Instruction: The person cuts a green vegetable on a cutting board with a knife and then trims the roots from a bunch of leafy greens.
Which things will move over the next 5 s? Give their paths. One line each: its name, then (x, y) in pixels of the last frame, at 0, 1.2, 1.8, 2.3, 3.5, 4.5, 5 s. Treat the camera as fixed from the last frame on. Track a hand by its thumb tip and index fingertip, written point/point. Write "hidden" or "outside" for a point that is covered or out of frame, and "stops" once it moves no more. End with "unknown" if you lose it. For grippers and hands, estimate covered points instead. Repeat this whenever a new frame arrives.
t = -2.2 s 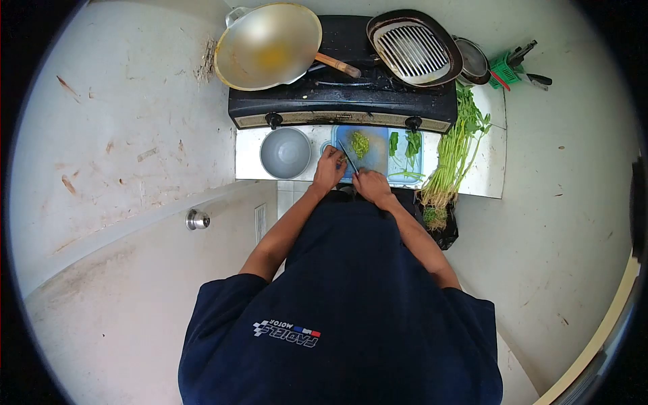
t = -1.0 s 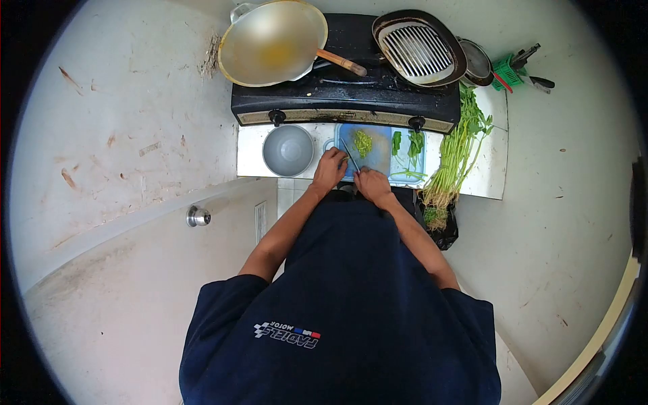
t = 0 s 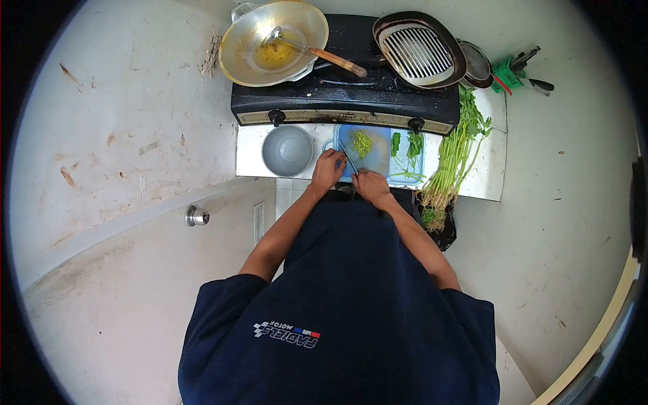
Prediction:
kitchen knife: (349, 160) (350, 156) (350, 156) (355, 158) (359, 169) (354, 167) (351, 163)
right hand: (353, 175)/(362, 179) (352, 172)/(361, 175) (352, 172)/(361, 175) (358, 175)/(367, 178) (363, 186)/(371, 187) (360, 183)/(368, 184) (356, 178)/(365, 180)

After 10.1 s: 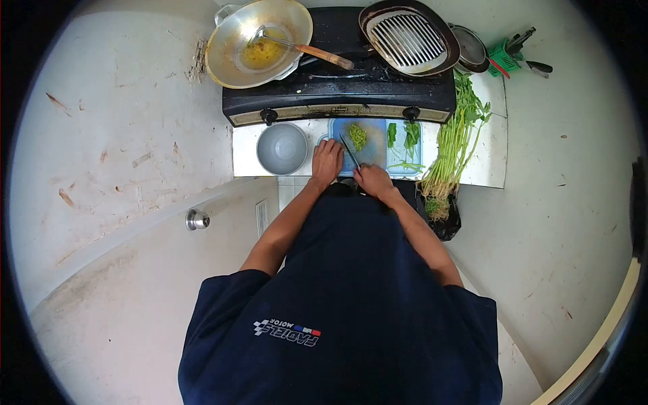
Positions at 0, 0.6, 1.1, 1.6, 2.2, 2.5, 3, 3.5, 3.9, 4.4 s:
kitchen knife: (350, 154) (348, 149) (346, 149) (348, 143) (345, 149) (347, 151) (351, 146) (350, 155) (359, 152) (374, 158)
left hand: (341, 151)/(341, 149) (341, 152)/(342, 149) (341, 151)/(341, 149) (340, 153)/(340, 151) (340, 152)/(341, 150) (340, 152)/(341, 150) (340, 154)/(341, 150) (335, 159)/(335, 155) (348, 165)/(353, 142) (351, 154)/(361, 137)
right hand: (355, 171)/(363, 174) (351, 165)/(360, 169) (349, 166)/(358, 169) (350, 161)/(360, 164) (349, 166)/(358, 169) (350, 169)/(360, 171) (352, 161)/(362, 163) (355, 171)/(364, 170) (364, 166)/(376, 163) (380, 175)/(392, 171)

